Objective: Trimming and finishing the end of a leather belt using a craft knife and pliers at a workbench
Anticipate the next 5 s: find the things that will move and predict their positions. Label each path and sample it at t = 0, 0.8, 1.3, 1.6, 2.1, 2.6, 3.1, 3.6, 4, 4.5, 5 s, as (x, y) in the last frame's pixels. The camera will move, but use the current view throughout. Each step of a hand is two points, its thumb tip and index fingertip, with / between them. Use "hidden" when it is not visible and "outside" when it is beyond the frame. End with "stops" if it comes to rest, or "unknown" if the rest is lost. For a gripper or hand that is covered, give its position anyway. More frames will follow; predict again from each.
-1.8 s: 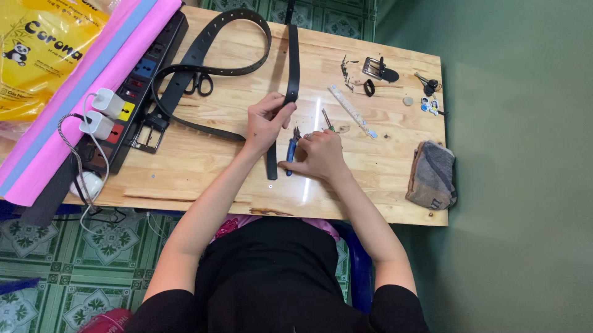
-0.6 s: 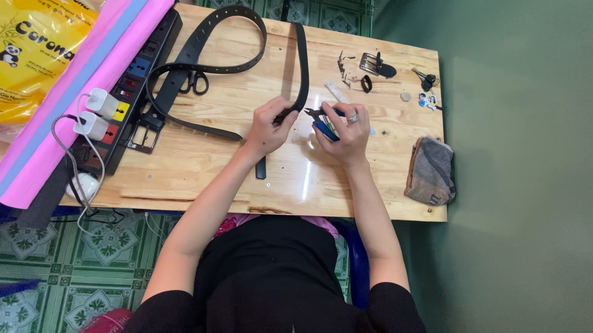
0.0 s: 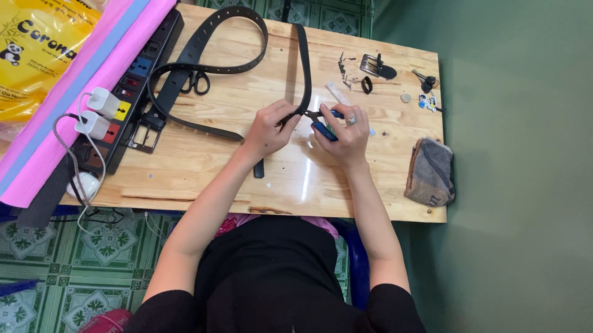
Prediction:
narrow black leather strap: (303, 107) (299, 106) (302, 106) (300, 104) (301, 104) (299, 103) (301, 107) (292, 99) (288, 99) (292, 103) (282, 99)
left hand: (299, 113)/(302, 113) (295, 109)/(301, 108) (297, 111)/(304, 109) (296, 111)/(302, 106) (296, 111)/(302, 102) (296, 110)/(301, 101) (297, 113)/(304, 107) (290, 106)/(290, 103) (287, 106)/(290, 100) (288, 112)/(295, 104) (279, 98)/(286, 91)

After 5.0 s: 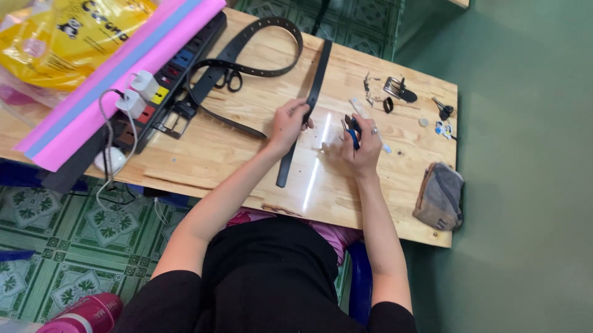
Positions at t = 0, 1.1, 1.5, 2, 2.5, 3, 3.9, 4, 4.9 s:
narrow black leather strap: (309, 105) (321, 110) (327, 113) (326, 112) (308, 104) (304, 102) stops
blue-handled cutting pliers: (352, 130) (343, 130) (341, 130) (342, 130) (339, 134) (323, 147) stops
left hand: (307, 104)/(314, 99) (320, 107)/(322, 100) (326, 115)/(327, 105) (324, 116)/(327, 107) (307, 103)/(313, 106) (302, 104)/(307, 103) stops
right hand: (345, 132)/(353, 114) (333, 131)/(345, 114) (332, 130)/(343, 115) (336, 127)/(347, 115) (330, 132)/(342, 118) (315, 151)/(319, 135) (405, 95)/(393, 88) (401, 91)/(391, 85) (397, 95)/(396, 94)

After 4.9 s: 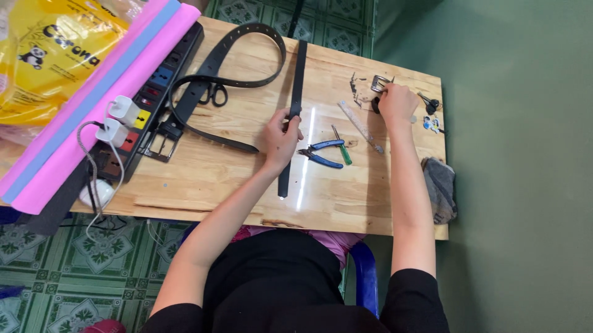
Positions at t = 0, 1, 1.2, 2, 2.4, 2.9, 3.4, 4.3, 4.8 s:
narrow black leather strap: (295, 112) (295, 112) (296, 112) (297, 114) (298, 114) (310, 119) (322, 132) (323, 134) (326, 135)
tiny metal screw: hidden hidden hidden hidden hidden (361, 108) (324, 138) stops
left hand: (295, 117)/(299, 117) (296, 118)/(300, 118) (296, 119)/(300, 117) (298, 120)/(303, 114) (299, 119)/(303, 116) (311, 124)/(311, 124) (320, 139)/(323, 133) (321, 131)/(321, 138) (322, 135)/(325, 137)
right hand: (385, 94)/(384, 93) (381, 105)/(378, 100) (378, 106)/(375, 102) (373, 113)/(371, 110) (373, 112)/(371, 110) (362, 111)/(362, 105) (326, 140)/(327, 137) (324, 141)/(325, 139) (324, 143)/(324, 141)

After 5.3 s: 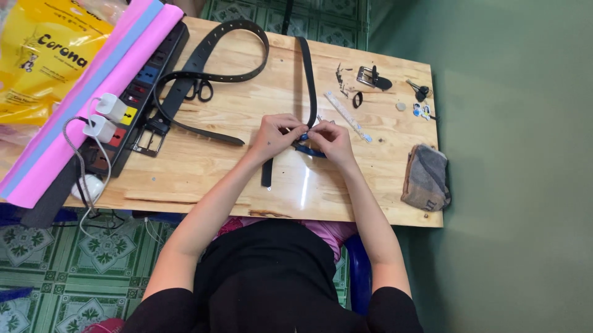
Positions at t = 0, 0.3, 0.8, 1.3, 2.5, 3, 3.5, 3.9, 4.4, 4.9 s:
right hand: (308, 134)/(308, 130) (307, 134)/(307, 132) (307, 134)/(312, 124) (305, 136)/(306, 130) (316, 123)/(314, 124) (316, 124)/(315, 123) (316, 123)/(316, 123) (314, 124)/(314, 124) (311, 127)/(313, 111) (311, 127)/(309, 122)

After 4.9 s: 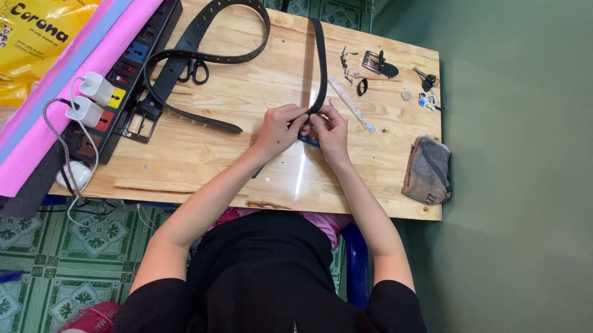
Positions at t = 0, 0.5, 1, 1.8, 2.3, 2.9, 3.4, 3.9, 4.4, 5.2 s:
narrow black leather strap: (316, 107) (317, 109) (317, 110) (313, 108) (298, 103) (301, 104) (305, 103) (298, 96) (291, 96) (300, 98)
green-handled screwdriver: (340, 116) (340, 116) (340, 116) (340, 116) (340, 116) (340, 116) (340, 116) (340, 113) (353, 109) (319, 118)
left hand: (306, 114)/(313, 112) (311, 117)/(314, 115) (309, 119)/(312, 117) (307, 118)/(314, 108) (303, 107)/(304, 103) (304, 111)/(305, 102) (306, 110)/(307, 101) (296, 103)/(302, 90) (283, 89)/(296, 87) (295, 96)/(302, 88)
right hand: (313, 115)/(311, 109) (311, 115)/(313, 114) (310, 115)/(313, 115) (313, 112)/(315, 106) (341, 101)/(341, 99) (365, 92)/(366, 87) (367, 89)/(368, 86) (337, 115)/(338, 112) (342, 115)/(345, 104) (319, 124)/(310, 113)

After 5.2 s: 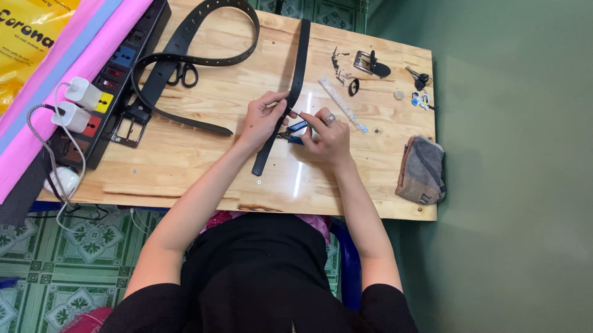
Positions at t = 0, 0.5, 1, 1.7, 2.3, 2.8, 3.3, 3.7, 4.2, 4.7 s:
green-handled screwdriver: (305, 123) (305, 126) (292, 120) (289, 126) (288, 125) (286, 121) (286, 117) (290, 125) (286, 124) (284, 125)
left hand: (286, 100)/(292, 91) (286, 101)/(292, 91) (282, 106)/(289, 93) (281, 108)/(289, 97) (277, 109)/(287, 94) stops
right hand: (310, 127)/(300, 116) (306, 127)/(298, 116) (300, 123)/(290, 115) (293, 123)/(292, 116) (290, 121)/(291, 115) (295, 117)/(288, 113) (292, 121)/(290, 112) (292, 119)/(286, 112) (290, 122)/(296, 118) (287, 122)/(295, 115)

